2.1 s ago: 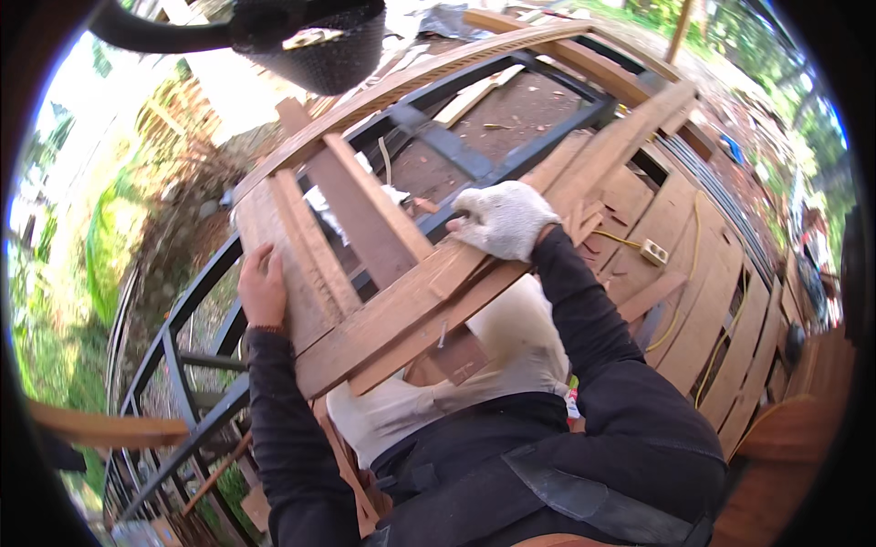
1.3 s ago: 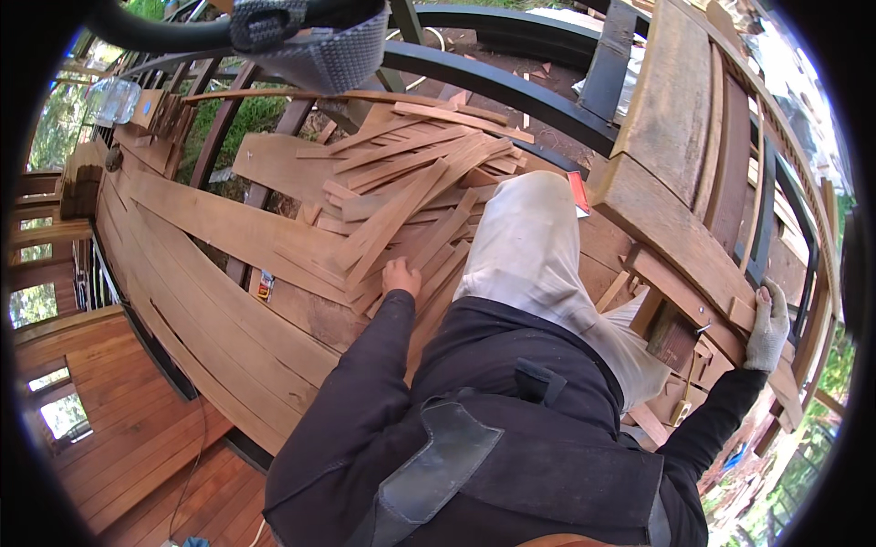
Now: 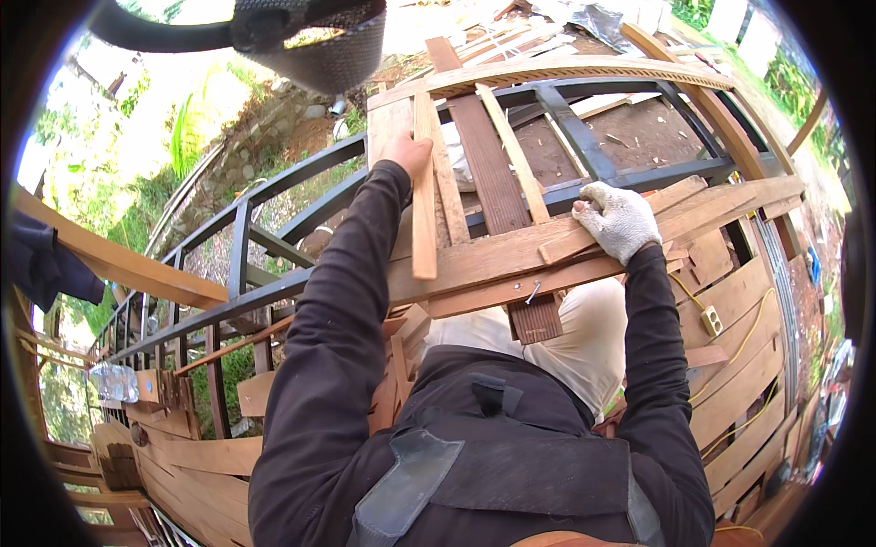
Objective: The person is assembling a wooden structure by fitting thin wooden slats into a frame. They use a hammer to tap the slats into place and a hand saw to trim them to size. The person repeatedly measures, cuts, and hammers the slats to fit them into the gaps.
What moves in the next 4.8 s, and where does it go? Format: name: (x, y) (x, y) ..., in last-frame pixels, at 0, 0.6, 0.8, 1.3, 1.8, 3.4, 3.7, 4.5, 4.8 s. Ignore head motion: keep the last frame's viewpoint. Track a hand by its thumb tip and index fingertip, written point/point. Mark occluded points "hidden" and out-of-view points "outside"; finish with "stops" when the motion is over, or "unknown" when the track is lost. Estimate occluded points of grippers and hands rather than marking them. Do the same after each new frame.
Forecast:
thin pale wooden slat: (423, 185) (441, 175) (449, 175) (458, 174) (457, 174) hidden hidden hidden hidden
thin wooden slat: hidden hidden hidden hidden hidden (404, 389) (410, 381) (297, 229) (434, 151)
left hand: (426, 143)/(421, 140) (432, 139)/(427, 138) (439, 136)/(435, 137) (449, 133)/(437, 136) (450, 135)/(440, 137) (354, 366)/(353, 366) (417, 385)/(400, 380) (251, 171)/(267, 154) (406, 83)/(417, 81)
right hand: (578, 205)/(587, 200) (575, 208)/(586, 200) (576, 209)/(586, 201) (576, 209)/(587, 200) (577, 210)/(587, 201) (619, 205)/(622, 194) (619, 201)/(623, 190) (463, 308)/(465, 233) (452, 280)/(461, 218)

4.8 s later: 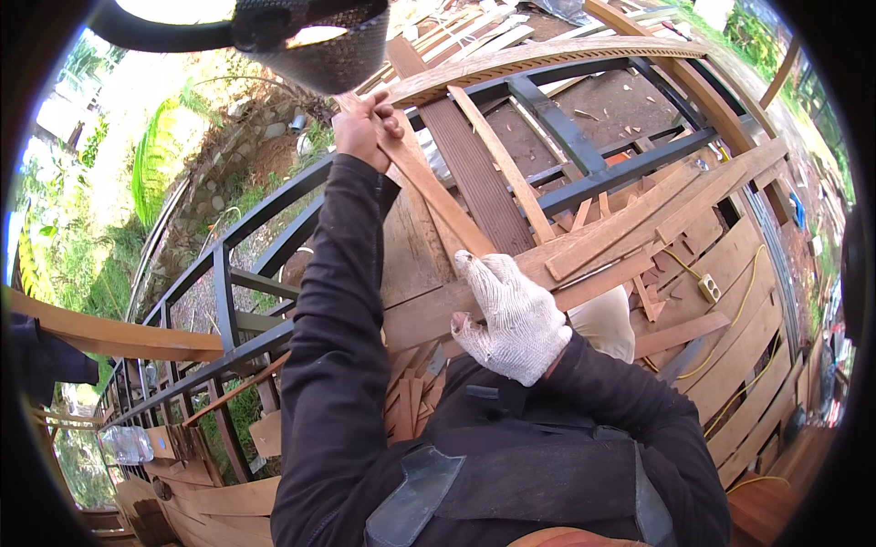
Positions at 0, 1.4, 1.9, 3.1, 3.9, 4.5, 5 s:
thin wooden slat: (422, 178) (441, 169) (439, 162) (440, 182) (451, 183) stops
hatchet with dark handle: hidden hidden hidden hidden (567, 358) (631, 344) (704, 322)
left hand: (374, 98)/(385, 93) (440, 143)/(415, 141) (438, 140)/(415, 141) (398, 136)/(381, 120) (311, 214)/(312, 213) (370, 238)/(373, 237) (383, 245)/(382, 240)
right hand: (464, 319)/(465, 253) (470, 249)/(478, 210) (468, 243)/(475, 210) (578, 319)/(584, 303) (555, 397)/(563, 392) (582, 362)/(586, 358) (685, 333)/(697, 312)

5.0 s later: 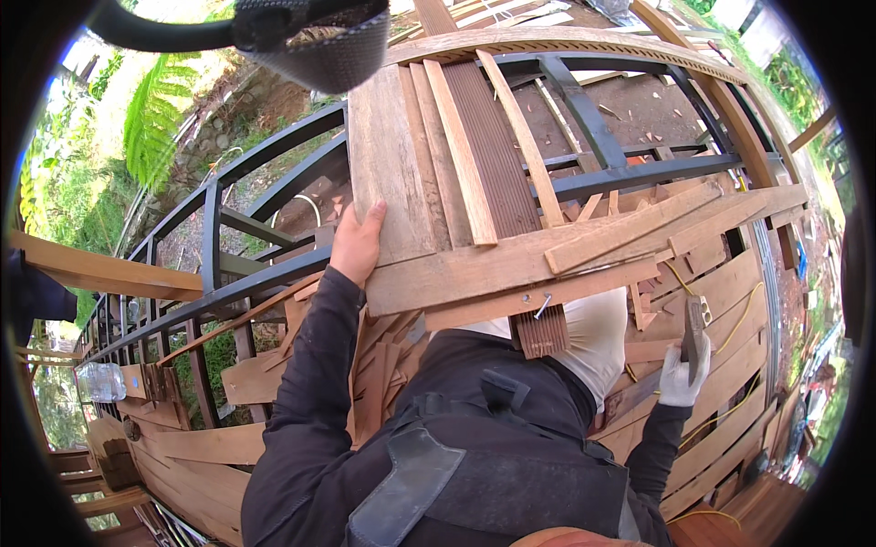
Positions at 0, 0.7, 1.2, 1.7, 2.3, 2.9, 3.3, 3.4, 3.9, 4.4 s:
thin wooden slat: (461, 150) (468, 152) (468, 153) (468, 154) (468, 153) (466, 155) (467, 158) (468, 163) (460, 177) (454, 181)
hatchet with dark handle: (693, 345) (565, 292) (554, 273) (549, 270) (555, 297) (557, 275) (692, 217) (695, 224) (716, 237) (722, 243)
left hand: (379, 201)/(379, 196) (492, 171)/(484, 170) (494, 171)/(486, 168) (493, 170)/(486, 167) (492, 169)/(486, 166) (493, 170)/(486, 164) (511, 208)/(482, 204) (509, 212)/(481, 206) (483, 221)/(462, 211) (456, 235)/(465, 205)
right hand: (672, 350)/(687, 333) (581, 274)/(570, 260) (576, 262)/(561, 247) (568, 253)/(561, 243) (571, 263)/(565, 251) (589, 265)/(579, 248) (675, 232)/(672, 200) (678, 237)/(672, 202) (689, 249)/(686, 216) (694, 250)/(699, 217)

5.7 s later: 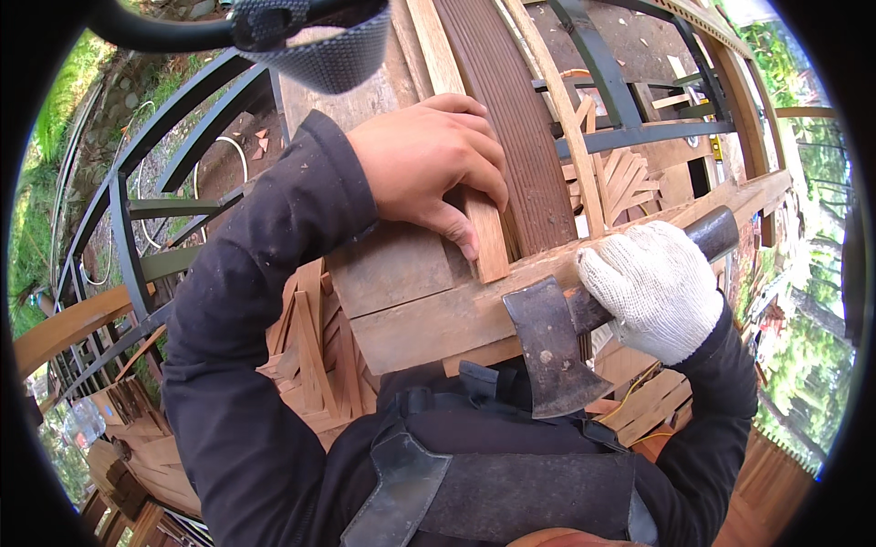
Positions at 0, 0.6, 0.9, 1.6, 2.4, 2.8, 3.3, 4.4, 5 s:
thin wooden slat: (458, 123) (447, 120) (448, 119) (453, 123) (455, 109) (480, 117) (446, 84) (490, 123) (503, 144)
hatchet with dark handle: (586, 317) (583, 306) (589, 310) (632, 336) (652, 318) (647, 322) (544, 349) hidden hidden
hand saw with red-brown handle: hidden hidden hidden hidden hidden hidden (607, 326) (606, 329) (647, 332)
left hand: (462, 255)/(495, 202) (471, 249)/(496, 198) (478, 245)/(490, 201) (444, 261)/(472, 214) (456, 251)/(495, 206) (460, 225)/(486, 175) (433, 189)/(468, 150) (470, 193)/(508, 182) (483, 215)/(524, 197)
right hand: (618, 303)/(593, 263) (603, 308)/(587, 274) (605, 315)/(596, 274) (642, 327)/(639, 288) (652, 324)/(660, 289) (637, 337)/(651, 326) (548, 361)/(553, 367) (559, 352)/(571, 345) (635, 349)/(639, 350)

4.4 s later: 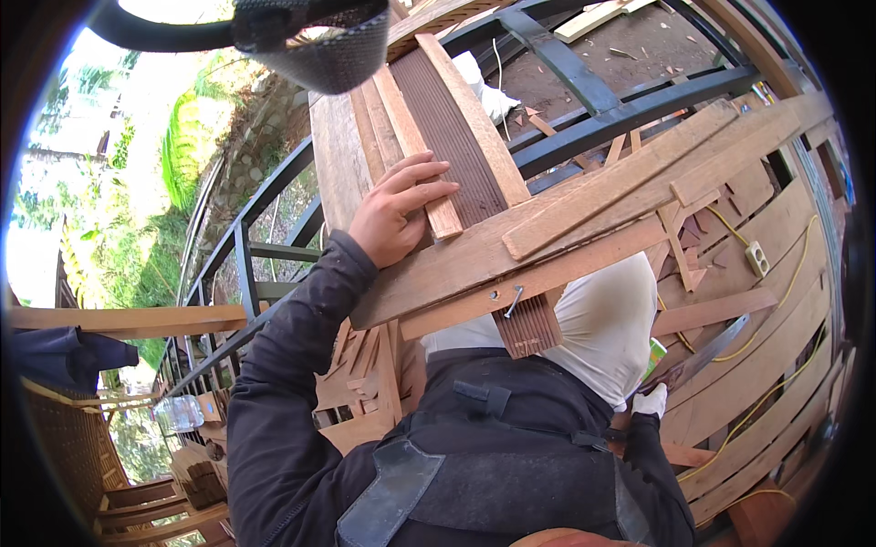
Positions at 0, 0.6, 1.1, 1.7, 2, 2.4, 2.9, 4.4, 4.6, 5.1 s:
thin wooden slat: (415, 150) (418, 161) (395, 128) (395, 128) (395, 128) (395, 128) (395, 128) (395, 128) (395, 128) (379, 113)
hand saw with red-brown handle: (695, 361) (737, 357) (794, 412) hidden (826, 374) (764, 193) (785, 230) hidden hidden (816, 213)
left hand: (428, 203)/(454, 189) (448, 219)/(471, 197) (423, 274)/(436, 255) (367, 429)/(375, 426) (383, 376)/(393, 375) (480, 258)/(468, 265) (459, 260)/(457, 279) (396, 328)/(405, 334) (424, 269)/(427, 274) (448, 236)/(451, 240)
right hand: (644, 392)/(659, 383) (722, 378)/(727, 379) (791, 474)/(789, 476) unknown

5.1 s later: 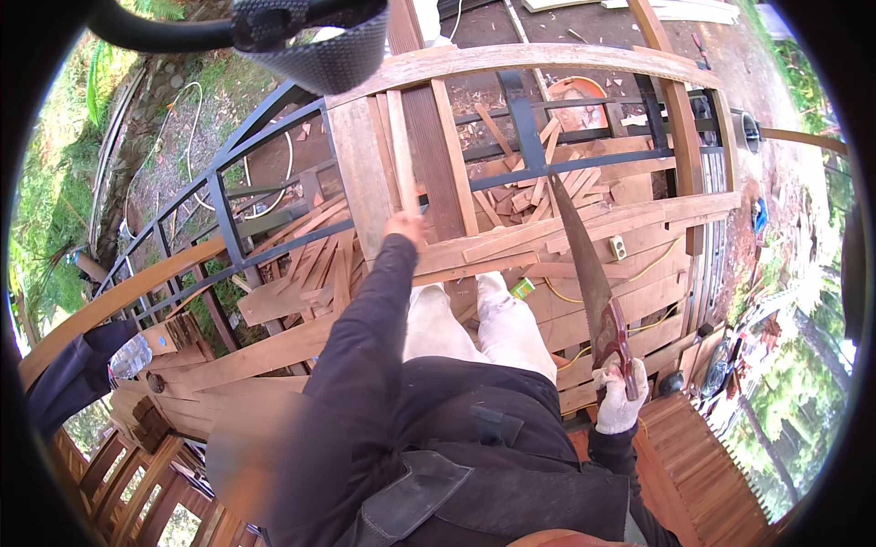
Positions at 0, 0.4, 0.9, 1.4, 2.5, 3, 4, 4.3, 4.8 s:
thin wooden slat: (402, 157) (428, 156) (518, 207) (593, 226) (581, 176) (370, 113) (375, 99) (371, 90) (378, 87)
hand saw with red-brown handle: (598, 294) (631, 267) (674, 259) (644, 325) (682, 322) (520, 187) (502, 192) (513, 191) (504, 180)
left hand: (414, 216)/(415, 217) (439, 204)/(437, 205) (436, 268)/(426, 257) (525, 261)/(520, 243) (509, 236)/(502, 214) (346, 174)/(332, 159) (391, 99)/(378, 88) (403, 86)/(397, 72) (425, 77)/(416, 63)
right hand: (612, 375)/(616, 372) (641, 339)/(641, 335) (655, 322)/(663, 319) (616, 356)/(623, 358) (648, 333)/(655, 334) (531, 268)/(539, 263) (507, 262)/(514, 260) (515, 258)/(522, 255) (508, 244)/(516, 238)

